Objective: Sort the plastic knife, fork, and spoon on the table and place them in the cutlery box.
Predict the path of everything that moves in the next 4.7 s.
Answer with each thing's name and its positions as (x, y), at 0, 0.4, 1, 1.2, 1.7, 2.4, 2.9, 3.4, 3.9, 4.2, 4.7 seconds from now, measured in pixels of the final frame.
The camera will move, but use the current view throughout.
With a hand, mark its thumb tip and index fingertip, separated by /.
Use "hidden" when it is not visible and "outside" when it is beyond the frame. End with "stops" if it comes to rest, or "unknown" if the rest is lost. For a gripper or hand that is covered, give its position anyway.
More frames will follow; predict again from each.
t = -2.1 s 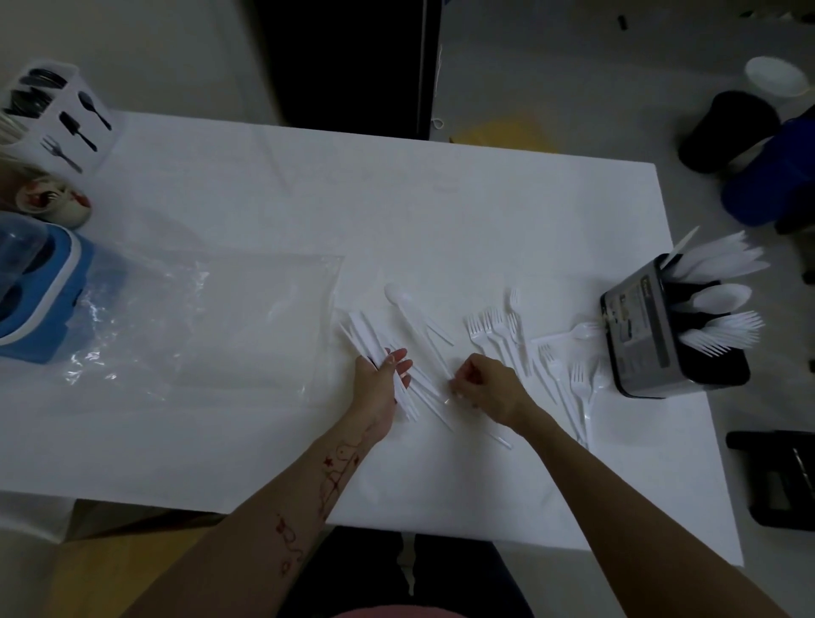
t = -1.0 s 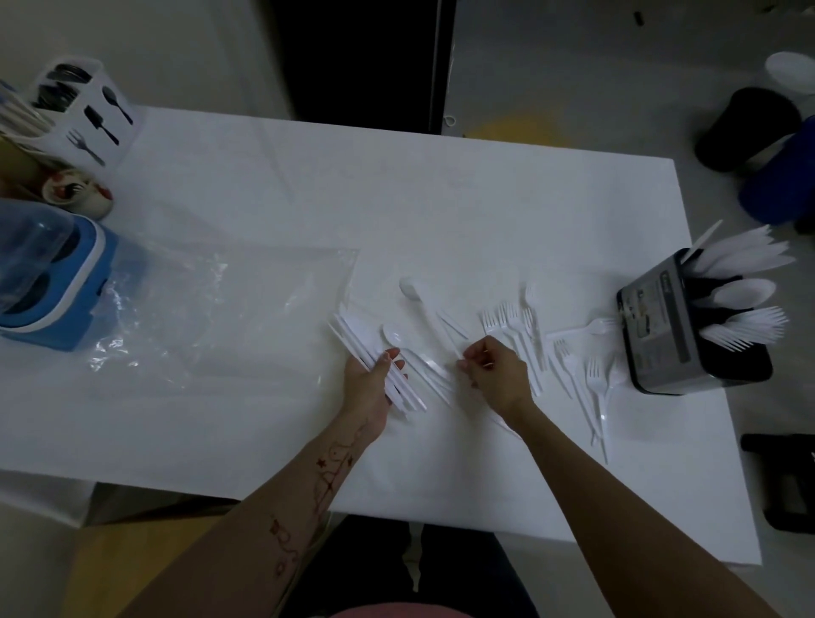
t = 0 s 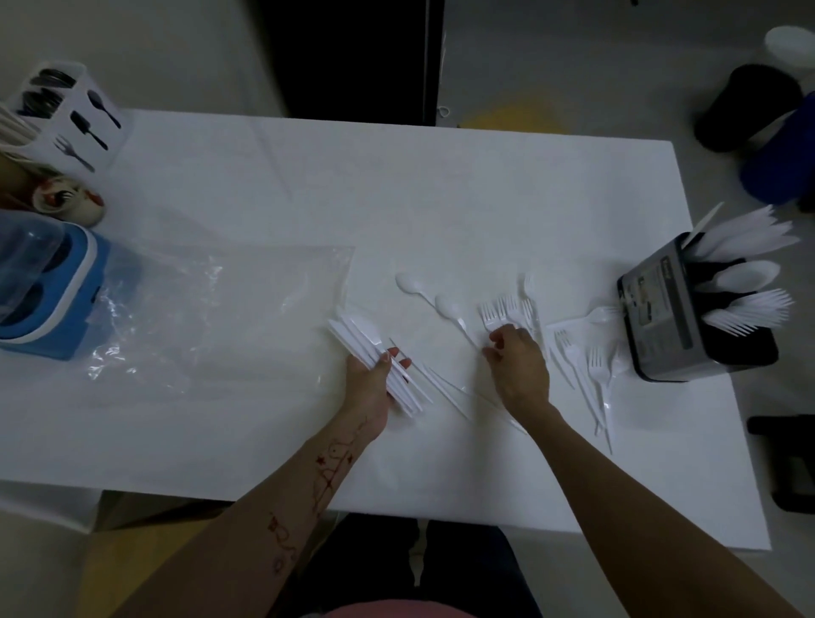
bunch of white plastic knives: (376, 363) (382, 365) (411, 363) (409, 365) (379, 357) (438, 326) (663, 225) (764, 172) (762, 166) (762, 164) (743, 204)
white plastic knife: hidden (500, 410) (434, 308) (434, 306) (437, 304) hidden hidden hidden hidden hidden hidden
left hand: (391, 356)/(382, 341) (395, 360)/(388, 350) (422, 360)/(422, 343) (425, 367)/(417, 348) (396, 357)/(385, 340) (455, 330)/(454, 320) (683, 243)/(679, 211) (774, 198)/(771, 174) (781, 194)/(783, 168) (787, 187)/(785, 155) (736, 237)/(730, 213)
right hand: (488, 348)/(493, 343) (474, 387)/(483, 385) (432, 338)/(441, 340) (424, 332)/(435, 338) (439, 346)/(444, 348) (475, 349)/(488, 342) (699, 215)/(718, 187) (771, 176)/(807, 151) (787, 167)/(807, 139) (789, 166)/(806, 137) (759, 214)/(789, 159)

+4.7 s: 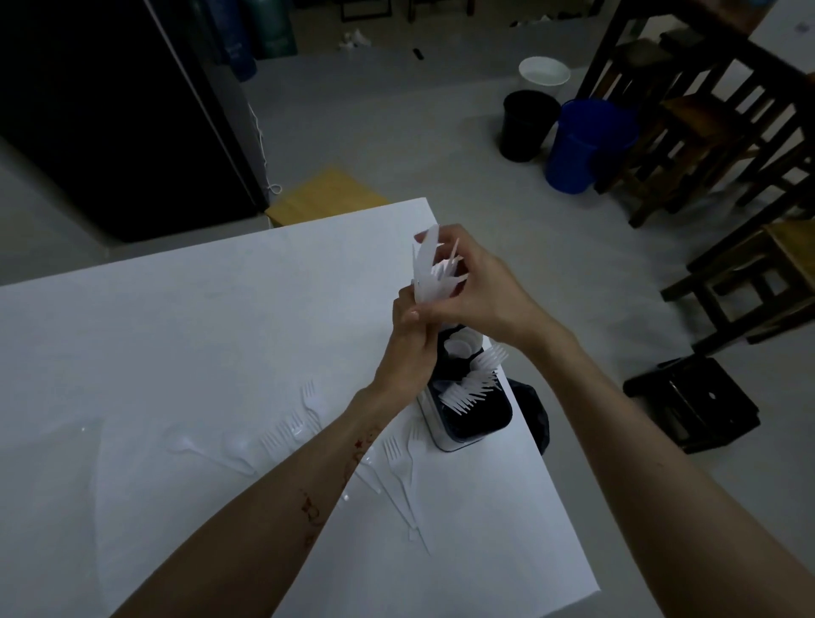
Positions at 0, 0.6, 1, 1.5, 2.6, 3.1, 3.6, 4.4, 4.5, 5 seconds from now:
bunch of white plastic knives: (434, 278) (431, 304) (430, 302) (429, 304) hidden (441, 304) stops
white plastic spoon: (200, 451) (200, 451) (200, 451) (200, 451) (200, 451) (200, 451) (200, 451) (193, 454) (181, 466) (159, 507)
white plastic spoon: (248, 457) (248, 457) (248, 457) (248, 457) (248, 457) (248, 457) (248, 457) (250, 469) (248, 471) (201, 487)
left hand: (438, 311)/(429, 288) (433, 335)/(421, 315) (422, 312)/(418, 295) (412, 322)/(416, 316) (384, 366)/(386, 332) (303, 503)/(305, 463) (262, 537)/(274, 494) (199, 473)/(192, 492) (190, 482)/(186, 498) (180, 514)/(184, 491)
right hand: (407, 312)/(420, 248) (404, 289)/(424, 252) (425, 267)/(424, 280) (429, 272)/(424, 274) (406, 305)/(405, 270) (371, 472)/(362, 444) (342, 500)/(340, 463) (250, 521)/(273, 508) (258, 513)/(274, 508) (221, 524)/(223, 525)

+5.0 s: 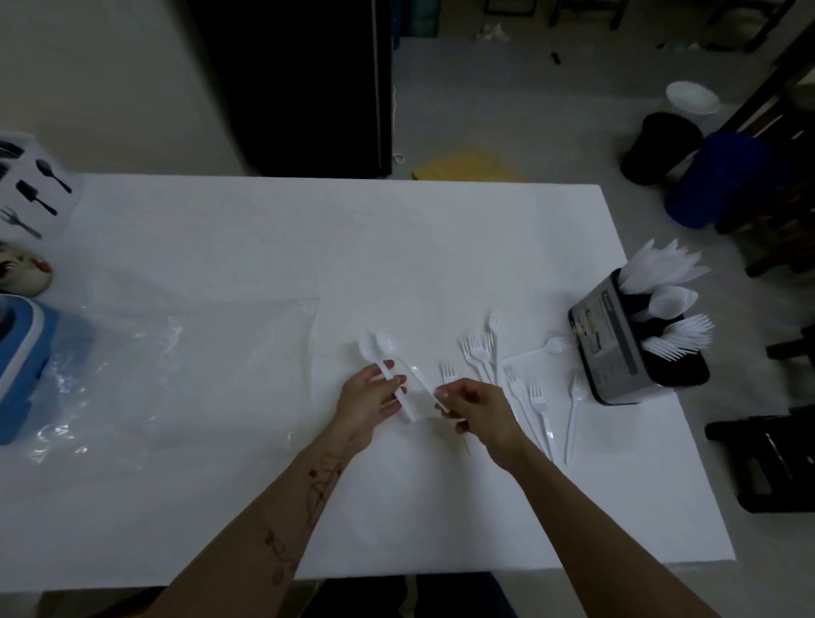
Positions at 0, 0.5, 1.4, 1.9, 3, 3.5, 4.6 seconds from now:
white plastic spoon: (383, 370) (411, 370) (716, 258) (677, 302) hidden hidden hidden
white plastic spoon: (407, 367) (413, 373) (698, 258) (660, 305) hidden hidden hidden
bunch of white plastic forks: hidden hidden hidden hidden hidden (453, 391) (471, 384)
white plastic fork: hidden hidden hidden hidden (537, 412) (551, 427) (488, 403)
left hand: (402, 379)/(398, 365) (415, 373)/(420, 362) (692, 277)/(707, 271) (650, 305)/(662, 290) (472, 369)/(477, 363) (461, 388)/(444, 392) (475, 370)/(489, 375)
right hand: (439, 395)/(437, 397) (438, 405)/(441, 411) (754, 240)/(751, 239) (686, 297)/(688, 289) (548, 407)/(558, 408) (546, 405)/(556, 411) (483, 422)/(489, 440)

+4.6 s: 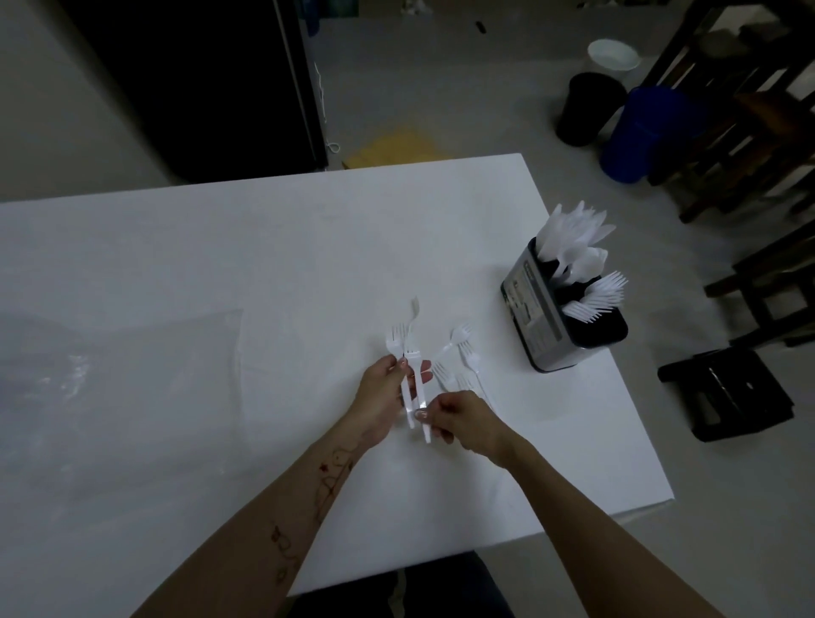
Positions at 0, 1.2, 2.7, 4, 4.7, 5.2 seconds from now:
bunch of white plastic forks: (404, 376) (394, 401) (346, 390) (385, 389) (375, 384) (350, 388)
white plastic fork: (446, 380) (405, 362) hidden hidden hidden hidden
white plastic fork: (413, 319) (413, 319) (408, 361) hidden hidden hidden
white plastic fork: (472, 363) (472, 363) (472, 363) (457, 391) (448, 371) hidden
left hand: (406, 361)/(420, 364) (401, 395)/(411, 386) (358, 388)/(369, 388) (399, 395)/(403, 388) (385, 388)/(390, 381) (360, 393)/(366, 381)
right hand: (418, 413)/(427, 429) (412, 380)/(414, 385) (398, 360)/(410, 371) (473, 398)/(484, 399) (454, 356)/(458, 365) (440, 352)/(451, 358)

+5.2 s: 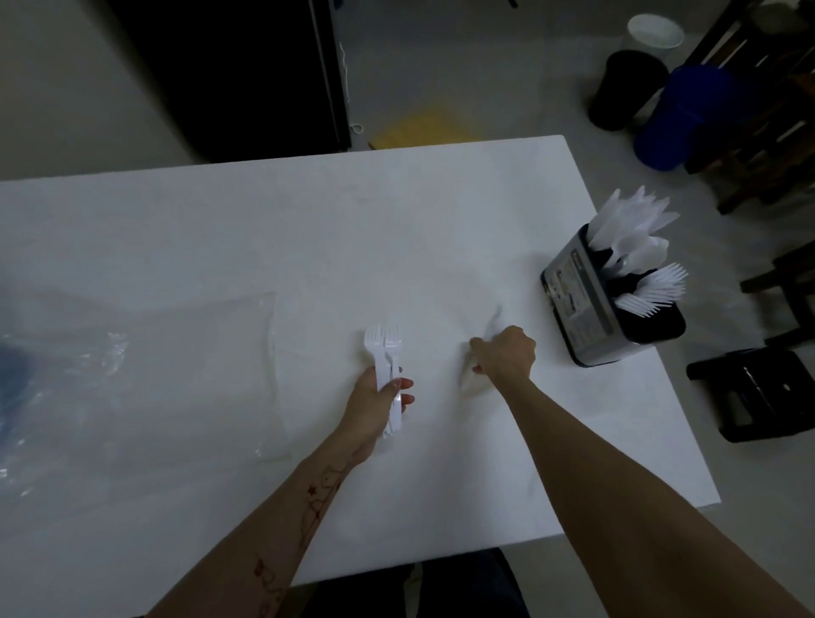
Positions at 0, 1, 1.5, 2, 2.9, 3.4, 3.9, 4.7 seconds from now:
bunch of white plastic forks: (386, 375) (525, 300) (639, 228) (618, 265) (614, 286) (611, 298) (452, 173) (452, 173)
grey and black cutlery box: (605, 306) (605, 306) (605, 306) (605, 306) (605, 306) (605, 306) (605, 306) (586, 275)
left hand: (397, 380)/(402, 369) (534, 332)/(543, 332) (672, 251)/(680, 240) (656, 273)/(648, 278) (649, 292)/(643, 258) (627, 303)/(626, 269) (608, 303)/(620, 281) (546, 188)/(546, 201)
right hand: (477, 341)/(488, 348) (534, 308)/(559, 277) (682, 225)/(691, 203) (658, 261)/(652, 234) (666, 278)/(659, 253) (659, 304)/(681, 244) (625, 308)/(669, 252) (594, 306)/(643, 261)

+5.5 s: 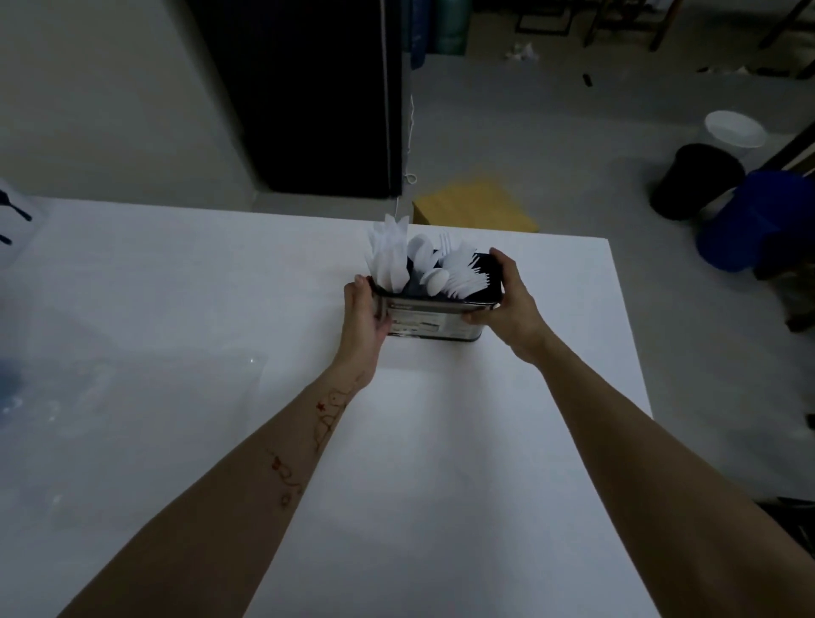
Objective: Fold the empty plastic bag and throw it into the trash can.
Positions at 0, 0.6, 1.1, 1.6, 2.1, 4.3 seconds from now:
clear plastic bag: (127, 433) (127, 433) (190, 445) (343, 445) (298, 420) (572, 483)
left hand: (364, 277)/(382, 283) (180, 449)/(179, 430) (187, 505)/(190, 480) (292, 510)/(283, 458) (193, 449)/(192, 436) (594, 510)/(574, 497)
right hand: (465, 322)/(489, 256) (288, 455)/(305, 439) (271, 472)/(282, 478) (407, 470)/(414, 477) (232, 456)/(253, 450) (626, 539)/(630, 525)

